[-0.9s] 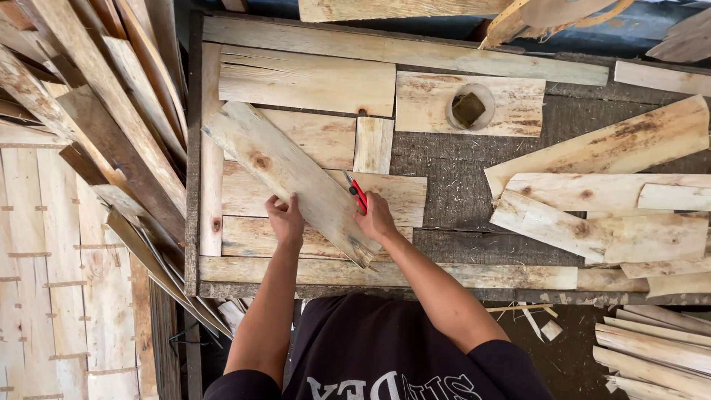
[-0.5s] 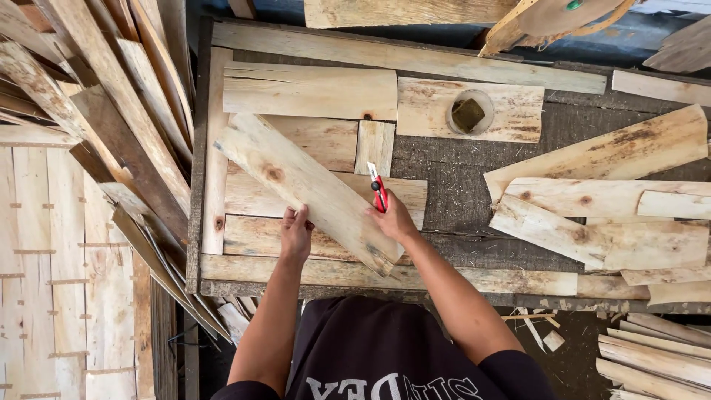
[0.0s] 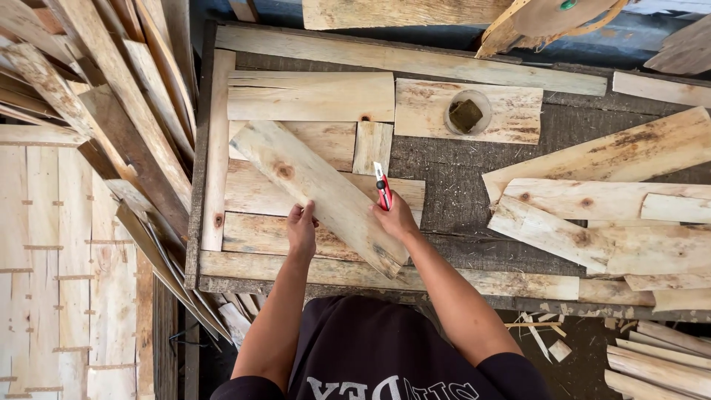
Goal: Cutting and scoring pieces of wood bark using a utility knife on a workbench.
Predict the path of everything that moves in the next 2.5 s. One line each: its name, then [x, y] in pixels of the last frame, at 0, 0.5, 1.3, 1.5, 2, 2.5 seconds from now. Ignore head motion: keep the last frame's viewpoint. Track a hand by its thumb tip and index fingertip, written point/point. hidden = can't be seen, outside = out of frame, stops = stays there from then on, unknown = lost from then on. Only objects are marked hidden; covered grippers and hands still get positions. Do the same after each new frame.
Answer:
red utility knife: [383, 189] [386, 192] [382, 143] [376, 130] [374, 125] [384, 153]
long pale veneer strip with a brown knot: [320, 198] [331, 205] [338, 195] stops
wide pale veneer sheet with a split end: [311, 97] [311, 97] [311, 97] [311, 97] [316, 81] [317, 80]
left hand: [312, 202]/[314, 209] [284, 206]/[281, 215] [302, 132]/[287, 123] [303, 126]/[288, 117] [312, 117]/[291, 106] [297, 161]/[295, 162]
right hand: [370, 207]/[380, 208] [372, 206]/[386, 211] [377, 154]/[385, 155] [372, 142]/[381, 139] [370, 137]/[379, 136] [378, 162]/[387, 165]

